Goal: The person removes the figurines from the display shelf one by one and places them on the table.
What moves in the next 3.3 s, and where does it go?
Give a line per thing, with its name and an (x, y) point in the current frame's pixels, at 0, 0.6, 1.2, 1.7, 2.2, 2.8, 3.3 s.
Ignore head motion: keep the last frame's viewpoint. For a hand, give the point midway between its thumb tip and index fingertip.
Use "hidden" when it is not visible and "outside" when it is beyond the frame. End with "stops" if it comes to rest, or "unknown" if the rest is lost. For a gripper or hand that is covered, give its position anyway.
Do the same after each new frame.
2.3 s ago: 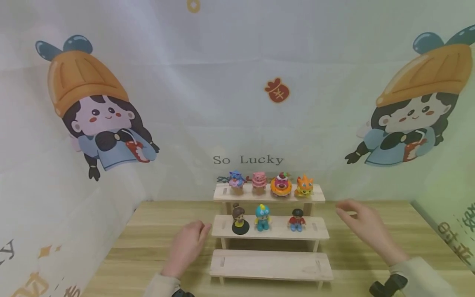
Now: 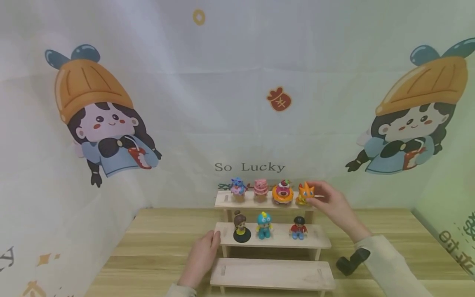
orange spiky-headed figurine: (306, 193) (308, 194) (318, 197) (326, 202) (328, 218) (330, 240) (329, 268)
right hand: (296, 188) (298, 189) (308, 190) (316, 198) (317, 213) (319, 233) (319, 257)

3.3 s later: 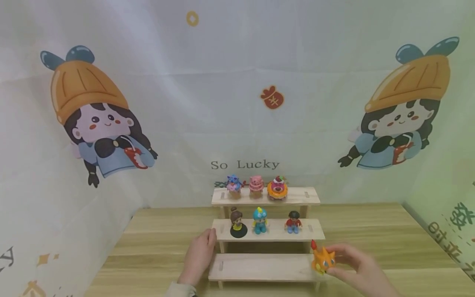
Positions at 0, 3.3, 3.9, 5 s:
orange spiky-headed figurine: (323, 260) (313, 292) stops
right hand: (313, 250) (311, 280) (313, 245) (299, 211)

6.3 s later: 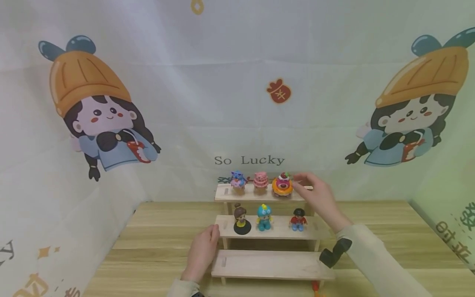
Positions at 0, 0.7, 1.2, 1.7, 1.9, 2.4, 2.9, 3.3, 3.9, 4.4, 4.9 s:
pink bear figurine in orange ring: (283, 186) (282, 186) (282, 186) (283, 186) (284, 185) (284, 183) (285, 188) (288, 197) (292, 219) (292, 242) (293, 268)
right hand: (284, 178) (274, 172) (274, 173) (275, 174) (276, 173) (277, 171) (278, 176) (279, 184) (281, 205) (280, 226) (281, 249)

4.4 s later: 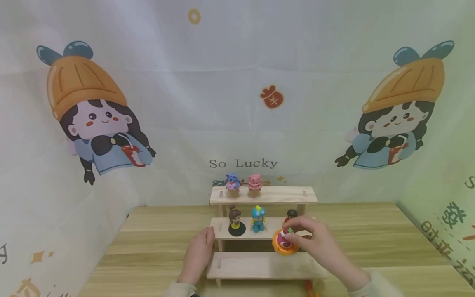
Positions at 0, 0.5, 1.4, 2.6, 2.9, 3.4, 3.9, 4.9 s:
pink bear figurine in orange ring: (285, 242) (287, 267) (288, 294) stops
right hand: (274, 226) (275, 249) (278, 282) (278, 287) (277, 286) (278, 286) (277, 280) (278, 266)

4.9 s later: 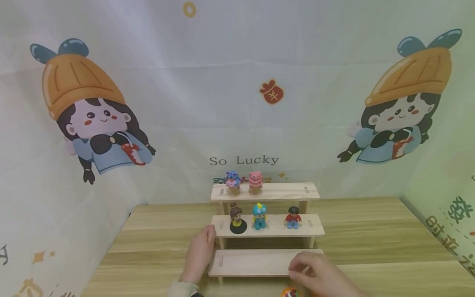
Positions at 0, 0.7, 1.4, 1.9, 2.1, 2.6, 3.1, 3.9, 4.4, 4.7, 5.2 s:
right hand: (280, 264) (276, 241) (268, 215) (267, 205) (266, 200) (262, 188) (257, 175) (250, 170) (248, 172) stops

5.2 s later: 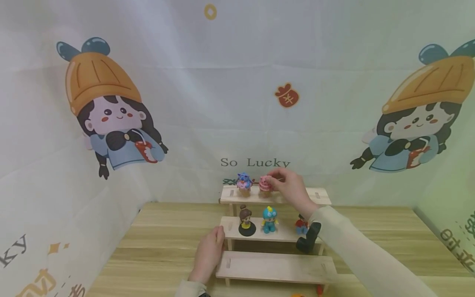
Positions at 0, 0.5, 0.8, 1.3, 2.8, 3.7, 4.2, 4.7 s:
pink ice cream cone figurine: (265, 186) (266, 186) (267, 186) (267, 185) (276, 189) (281, 209) (279, 229) (275, 259)
right hand: (258, 175) (259, 176) (259, 175) (259, 175) (268, 178) (274, 196) (271, 215) (266, 242)

